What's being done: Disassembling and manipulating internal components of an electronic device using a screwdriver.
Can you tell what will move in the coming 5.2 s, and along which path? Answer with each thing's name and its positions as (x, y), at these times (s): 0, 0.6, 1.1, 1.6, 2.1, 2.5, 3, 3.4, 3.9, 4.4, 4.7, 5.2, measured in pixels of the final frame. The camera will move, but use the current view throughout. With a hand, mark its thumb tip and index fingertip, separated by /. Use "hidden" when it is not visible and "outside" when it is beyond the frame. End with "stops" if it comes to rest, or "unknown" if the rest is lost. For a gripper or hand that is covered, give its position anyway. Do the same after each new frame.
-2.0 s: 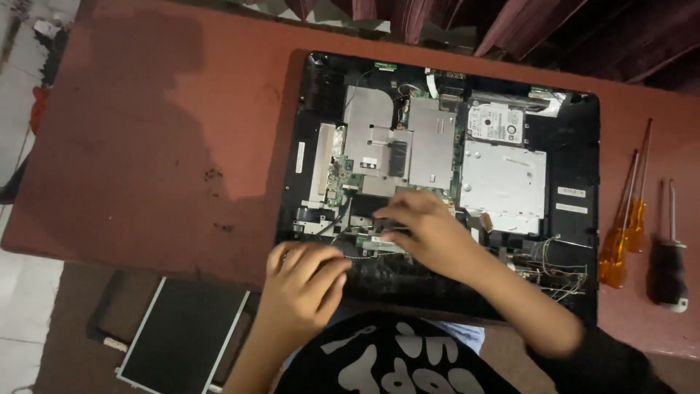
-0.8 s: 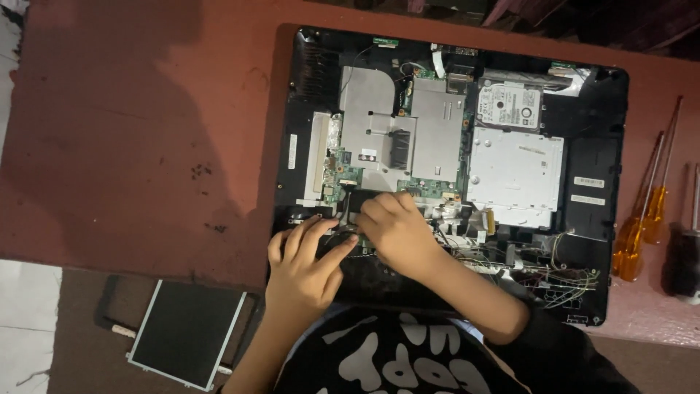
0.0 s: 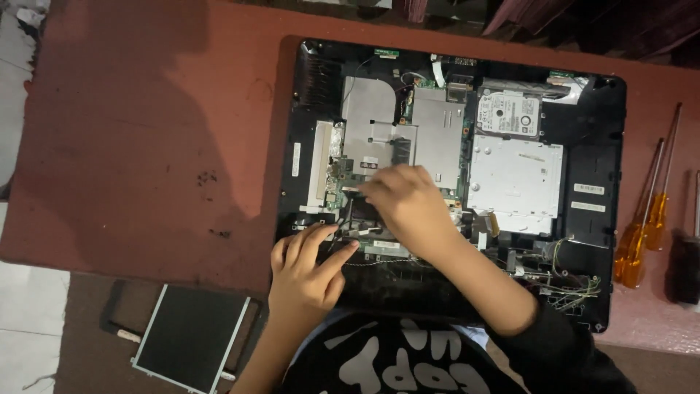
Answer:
right hand: (370, 200)/(364, 190) (356, 199)/(353, 201) (390, 201)/(370, 196) (432, 270)/(436, 258) (434, 264)/(418, 260) (431, 264)/(421, 263) (434, 274)/(423, 270) (491, 233)/(482, 229) (460, 220)/(463, 211) (450, 218)/(453, 220) (458, 221)/(469, 217) (586, 233)/(615, 217)

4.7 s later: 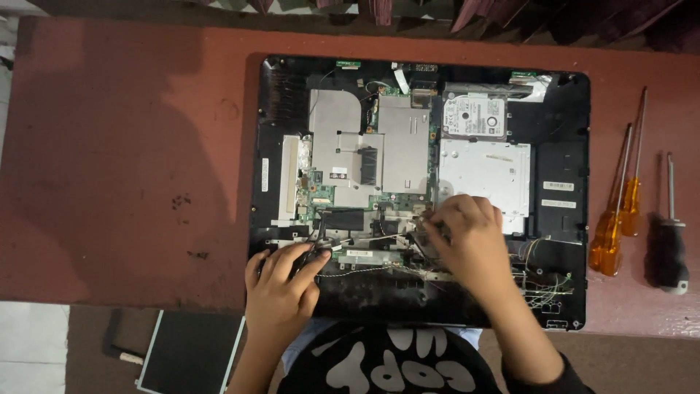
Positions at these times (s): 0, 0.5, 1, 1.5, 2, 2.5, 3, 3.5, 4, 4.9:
opened black all-in-one computer: (420, 192) (420, 192) (415, 191) (413, 190) (403, 192) (413, 198) (419, 186) stops
shorter orange-handled screwdriver: (607, 234) (607, 234) (607, 234) (607, 234) (597, 243) outside (430, 276) (427, 274) (420, 284) (383, 285)
left hand: (307, 276)/(326, 257) (303, 276)/(323, 256) (278, 245)/(242, 210) (273, 192)/(229, 159) (292, 173)/(253, 136) (271, 213)/(247, 178) (299, 249)/(290, 219) stops
right hand: (427, 225)/(437, 220) (554, 231)/(583, 213) (563, 236)/(577, 215) (612, 251)/(617, 227) (588, 261)/(611, 268) outside (456, 304)/(453, 255) (447, 297)/(448, 252) (439, 313)/(438, 265) (379, 308)/(377, 278)

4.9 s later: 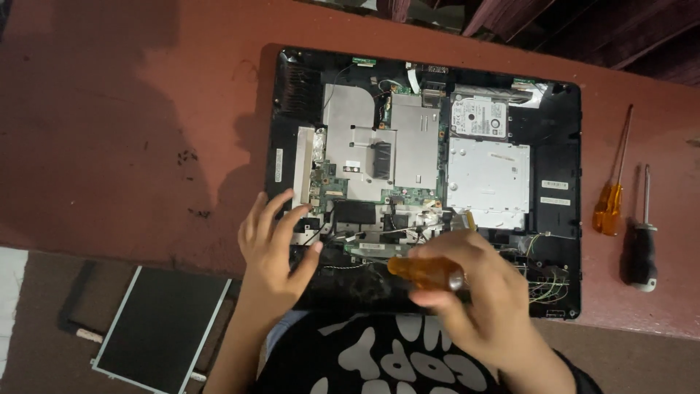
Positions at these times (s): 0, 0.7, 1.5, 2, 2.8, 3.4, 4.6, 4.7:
shorter orange-handled screwdriver: (419, 270) (413, 278) (394, 267) (398, 264) (378, 263) (370, 270) (405, 252) (416, 235)
left hand: (318, 245)/(312, 210) (364, 276)/(383, 266) (362, 260)/(375, 260) (356, 256)/(371, 260) (357, 254)/(358, 256) (366, 260)/(354, 253) (354, 267)/(342, 254) (346, 261)/(342, 249)
right hand: (423, 289)/(419, 261) (437, 282)/(405, 271) (435, 267)/(404, 266) (430, 267)/(392, 273) (450, 279)/(379, 227) (363, 259)/(352, 270) (370, 260)/(358, 262) (370, 253)/(362, 254)

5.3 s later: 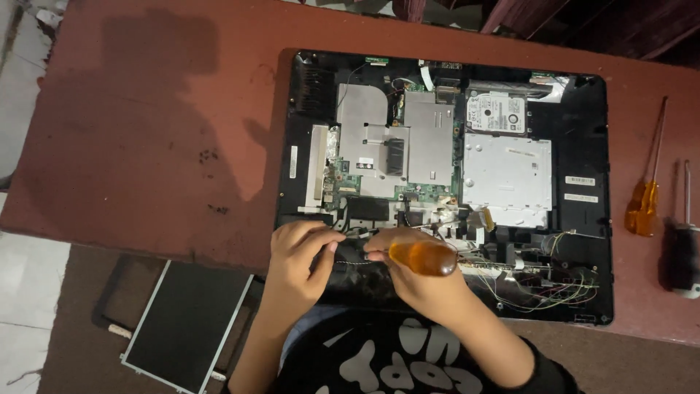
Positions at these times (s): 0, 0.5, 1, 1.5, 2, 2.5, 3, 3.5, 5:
shorter orange-handled screwdriver: (418, 256) (501, 223) (554, 204) (496, 183) (493, 178) (433, 214) (550, 278) (638, 226) (618, 234)
left hand: (332, 243)/(343, 240) (342, 254)/(345, 240) (346, 248)/(347, 248) (195, 215)/(198, 204) (256, 203)/(264, 196) (372, 250)/(373, 259) (477, 295)/(470, 284) (576, 295)/(568, 303) (523, 269)/(518, 277)
right hand: (376, 254)/(370, 252) (416, 245)/(395, 238) (432, 231)/(426, 228) (415, 206)/(414, 205) (413, 202)/(412, 202) (444, 257)/(443, 244) (566, 298)/(594, 328) (630, 268)/(633, 278) (645, 277)/(647, 284)

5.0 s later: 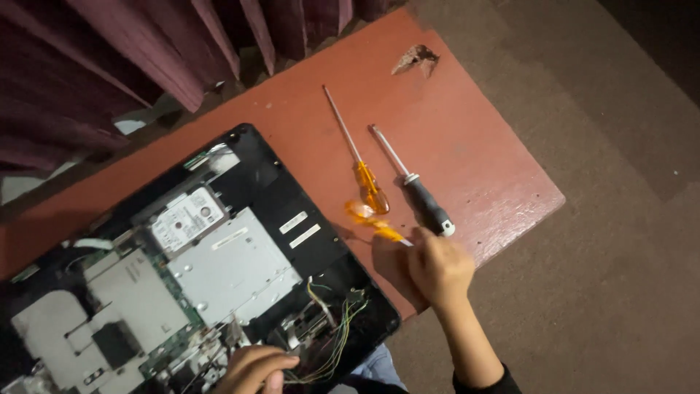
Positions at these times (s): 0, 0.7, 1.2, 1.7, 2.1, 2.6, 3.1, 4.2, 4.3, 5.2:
shorter orange-handled screwdriver: (374, 222) (487, 280) (498, 313) (521, 318) (422, 280) outside (262, 391) outside outside outside
left hand: (274, 370)/(294, 361) outside outside outside outside outside outside outside outside outside
right hand: (416, 242)/(421, 248) (425, 291)/(410, 289) (448, 308)/(428, 302) (463, 330)/(475, 347) (364, 309)/(367, 319) outside outside outside outside outside

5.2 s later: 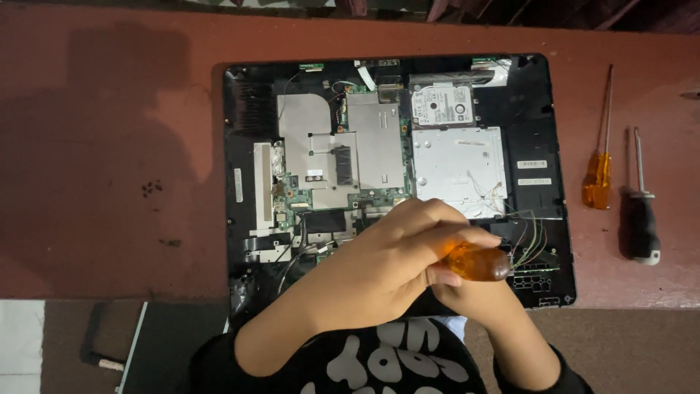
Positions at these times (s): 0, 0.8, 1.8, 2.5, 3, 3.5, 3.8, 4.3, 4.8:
shorter orange-handled screwdriver: (474, 262) (460, 255) (455, 287) (434, 261) (432, 283) (438, 271) (427, 267) (437, 267) (509, 209)
left hand: (449, 267)/(488, 243) (437, 257)/(478, 239) (443, 306)/(484, 252) (445, 269)/(420, 245) (442, 270)/(439, 240) (422, 268)/(423, 262) (417, 268)/(417, 257) (428, 274)/(407, 256) (374, 235)/(385, 224)
right hand: (416, 259)/(420, 267) (408, 257)/(422, 268) (415, 265)/(411, 278) (410, 263)/(401, 264) (401, 263)/(399, 263) (404, 272)/(404, 270) (400, 276)/(401, 271) (404, 269)/(395, 262) (425, 242)/(409, 246)

